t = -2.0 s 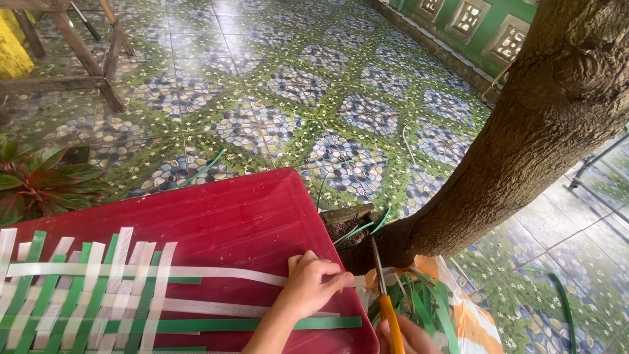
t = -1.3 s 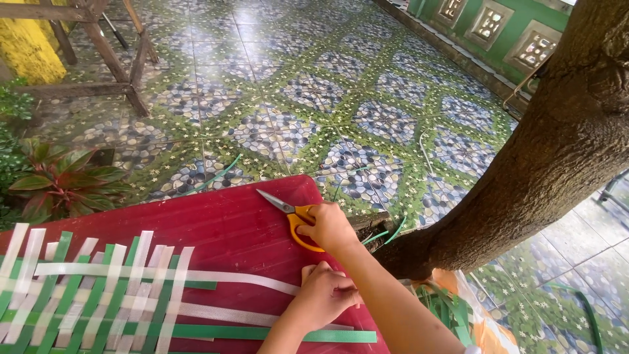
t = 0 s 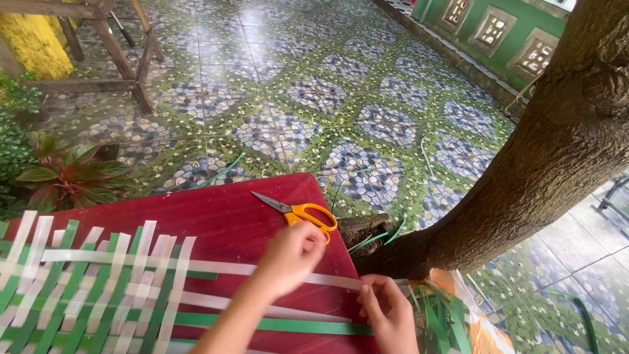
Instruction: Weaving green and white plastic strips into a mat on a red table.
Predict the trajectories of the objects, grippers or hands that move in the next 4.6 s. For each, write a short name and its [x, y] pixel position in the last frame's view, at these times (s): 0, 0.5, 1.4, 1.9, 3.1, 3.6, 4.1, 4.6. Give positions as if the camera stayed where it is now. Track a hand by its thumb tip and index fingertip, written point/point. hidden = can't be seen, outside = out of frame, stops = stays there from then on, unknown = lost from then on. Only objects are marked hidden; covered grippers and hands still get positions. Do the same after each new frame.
left hand: [320, 247]/[323, 246] [199, 285]/[209, 256] [210, 284]/[211, 266] [298, 292]/[306, 280] [301, 284]/[313, 298] [295, 277]/[303, 292] [296, 277]/[302, 287] [300, 275]/[306, 267]
right hand: [365, 287]/[360, 285] [364, 291]/[359, 289] [369, 292]/[363, 295] [368, 289]/[365, 287] [336, 280]/[341, 292] [305, 256]/[316, 253] [293, 266]/[296, 240] [294, 271]/[295, 227]

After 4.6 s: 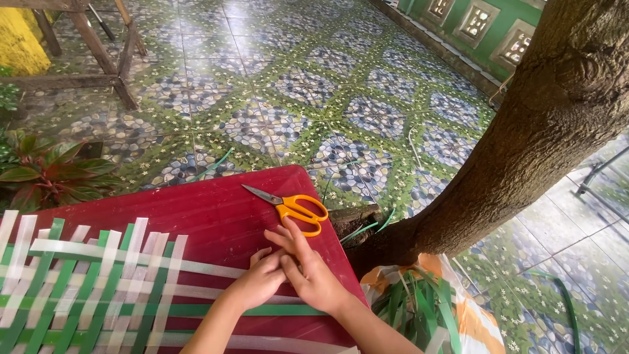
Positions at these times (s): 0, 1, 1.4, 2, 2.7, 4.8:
white plastic strip: [197, 265] [201, 263] [201, 263] [201, 263] [207, 266] [186, 233]
green and white woven mat: [84, 295] [84, 295] [84, 295] [2, 339] [31, 326] [68, 305]
left hand: [292, 263]/[298, 256] [293, 244]/[303, 252] [159, 213]/[170, 200] [162, 301]/[140, 251] [163, 301]/[135, 258] unknown
right hand: [286, 259]/[285, 216] [372, 251]/[361, 253] [406, 258]/[393, 253] [315, 297]/[314, 271] [279, 279]/[270, 269] [372, 336]/[365, 335]

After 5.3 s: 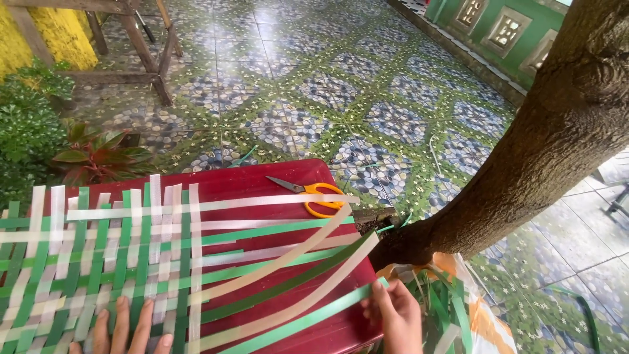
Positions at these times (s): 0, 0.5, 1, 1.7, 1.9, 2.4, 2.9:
green and white woven mat: [103, 275] [124, 272] [110, 291] [104, 295] [112, 291] [139, 275] [139, 275]
left hand: [169, 335]/[148, 301] [201, 325]/[158, 310] [211, 324]/[158, 310] [209, 328]/[162, 308] [210, 333]/[167, 310] [205, 335]/[164, 302] [186, 351]/[161, 311]
right hand: [375, 284]/[375, 298] [381, 293]/[375, 301] [394, 303]/[389, 326] [395, 303]/[391, 326] [396, 304]/[389, 324] outside outside/[483, 343]

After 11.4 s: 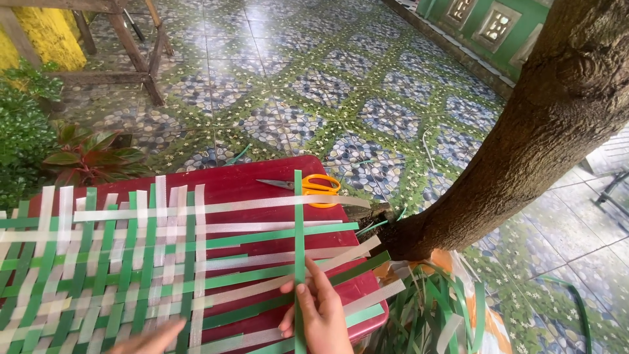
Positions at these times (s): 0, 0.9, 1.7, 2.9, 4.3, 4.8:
green plastic strip: [300, 265] [341, 256] [340, 264] [312, 269] [356, 268] [378, 242]
left hand: [190, 314]/[179, 318] [261, 239]/[250, 223] [255, 234]/[244, 226] [257, 242]/[260, 221] [265, 264]/[257, 255] [261, 265]/[254, 263]
right hand: [300, 286]/[304, 256] [323, 282]/[351, 263] [325, 286]/[350, 263] [312, 300]/[314, 270] [364, 276]/[350, 257] [389, 239]/[380, 242]

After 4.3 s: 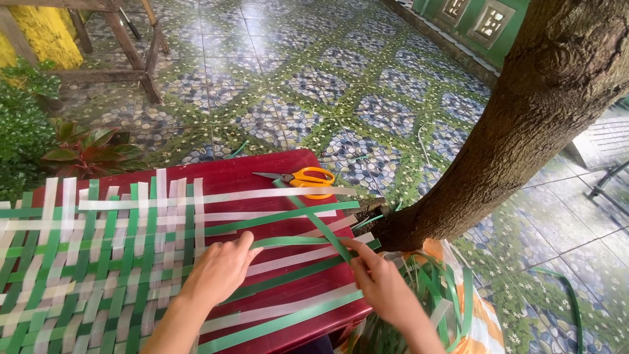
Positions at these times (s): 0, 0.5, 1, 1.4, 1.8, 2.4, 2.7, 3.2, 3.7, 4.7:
green plastic strip: [346, 256] [367, 230] [365, 228] [364, 223] [364, 229] [372, 226] [370, 246] [370, 249] [364, 264] [353, 276]
left hand: [259, 254]/[252, 246] [256, 255]/[249, 253] [259, 260]/[249, 247] [269, 267]/[241, 251] [269, 266]/[243, 254] [276, 264]/[241, 250] [275, 266]/[242, 244] [302, 281]/[288, 257] [317, 329]/[303, 279] [306, 291]/[298, 271]
right hand: [353, 262]/[341, 246] [378, 228]/[369, 230] [375, 226]/[373, 230] [371, 216]/[372, 224] [370, 224]/[374, 235] [372, 221]/[368, 225] [373, 242]/[366, 247] [374, 248]/[372, 250] [370, 272]/[376, 272] [371, 284]/[370, 286]

